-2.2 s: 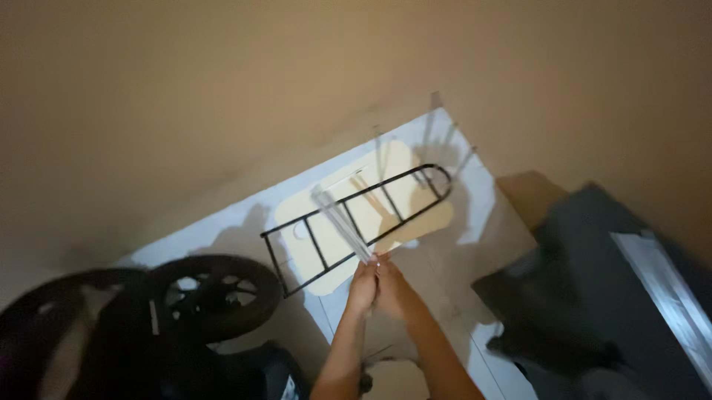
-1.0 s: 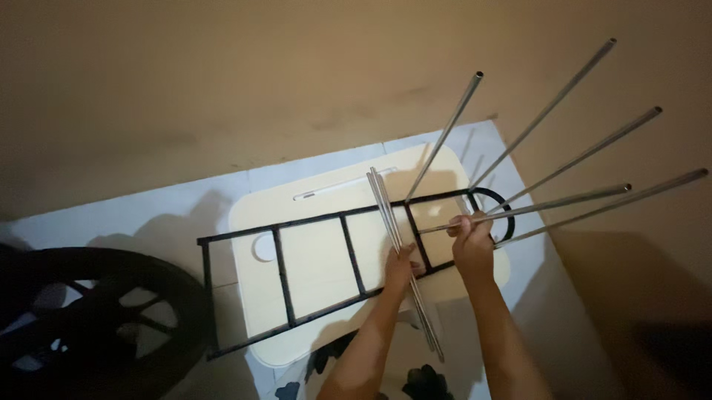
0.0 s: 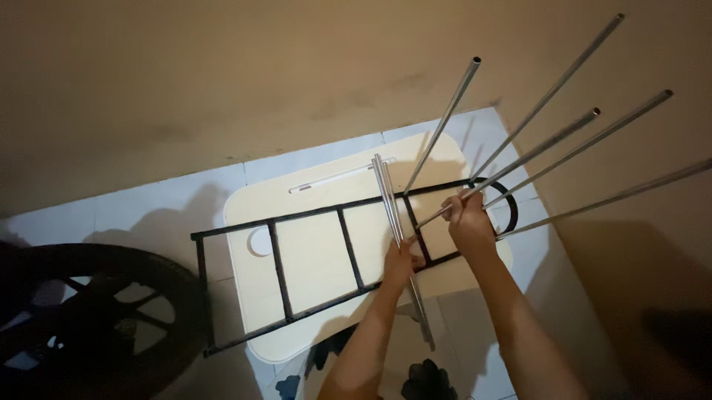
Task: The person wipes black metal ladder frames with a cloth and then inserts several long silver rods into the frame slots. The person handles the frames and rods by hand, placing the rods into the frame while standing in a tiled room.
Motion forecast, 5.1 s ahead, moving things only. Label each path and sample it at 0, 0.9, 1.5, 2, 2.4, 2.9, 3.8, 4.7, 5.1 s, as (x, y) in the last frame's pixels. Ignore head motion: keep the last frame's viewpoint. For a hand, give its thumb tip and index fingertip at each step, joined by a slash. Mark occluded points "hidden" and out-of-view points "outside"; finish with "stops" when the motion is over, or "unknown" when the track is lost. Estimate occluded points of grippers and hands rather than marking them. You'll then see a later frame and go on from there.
long silver rod: (506, 169) (422, 171) stops
long silver rod: hidden (425, 229) (530, 233) (538, 235) (467, 226) (452, 208) (505, 256) stops
long silver rod: hidden hidden hidden hidden hidden hidden (396, 177) (333, 158) (284, 132)
long silver rod: (404, 252) (413, 255) (400, 267) (398, 263) (395, 259) (394, 270) (319, 262) (326, 235) (329, 238)
left hand: (404, 238)/(408, 241) (419, 265)/(428, 271) (402, 250)/(409, 249) (398, 249)/(404, 249) (397, 248)/(404, 249) (396, 255)/(407, 256) (318, 236)/(330, 228) (338, 221)/(339, 220) (341, 223)/(343, 221)
right hand: (450, 198)/(458, 200) (418, 262)/(415, 260) (489, 231)/(489, 232) (497, 237)/(493, 238) (443, 230)/(442, 240) (437, 220)/(440, 224) (381, 190)/(391, 188) (338, 175)/(346, 173) (314, 154)/(324, 156)

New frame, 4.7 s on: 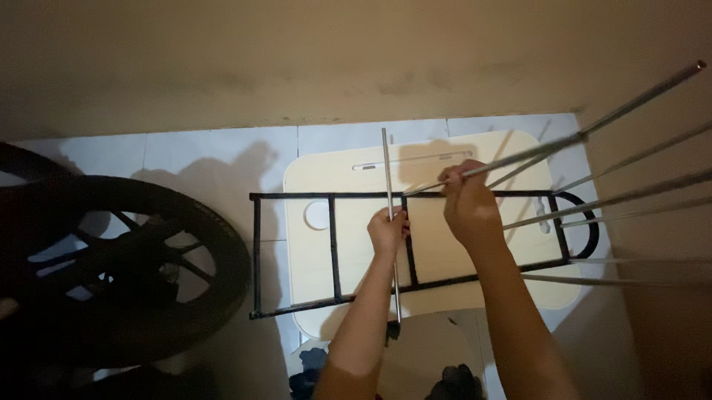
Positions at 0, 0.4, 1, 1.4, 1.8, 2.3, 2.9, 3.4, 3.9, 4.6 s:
long silver rod: (495, 164) (427, 121) (492, 175) stops
long silver rod: (392, 226) (395, 230) (395, 270) (546, 250) (573, 266) (560, 265) (482, 242) (472, 199) stops
left hand: (403, 213)/(403, 211) (406, 215)/(407, 213) (401, 267)/(411, 266) (438, 292)/(426, 268) (420, 279)/(411, 262) (419, 280)/(410, 264) (418, 281)/(412, 266) (481, 295)/(482, 275) outside outside
right hand: (449, 174)/(454, 173) (420, 144)/(426, 148) (406, 267)/(417, 236) (504, 266)/(498, 265) (527, 260)/(524, 256) (515, 260)/(512, 260) (459, 250)/(458, 251) (503, 278)/(522, 251) outside outside

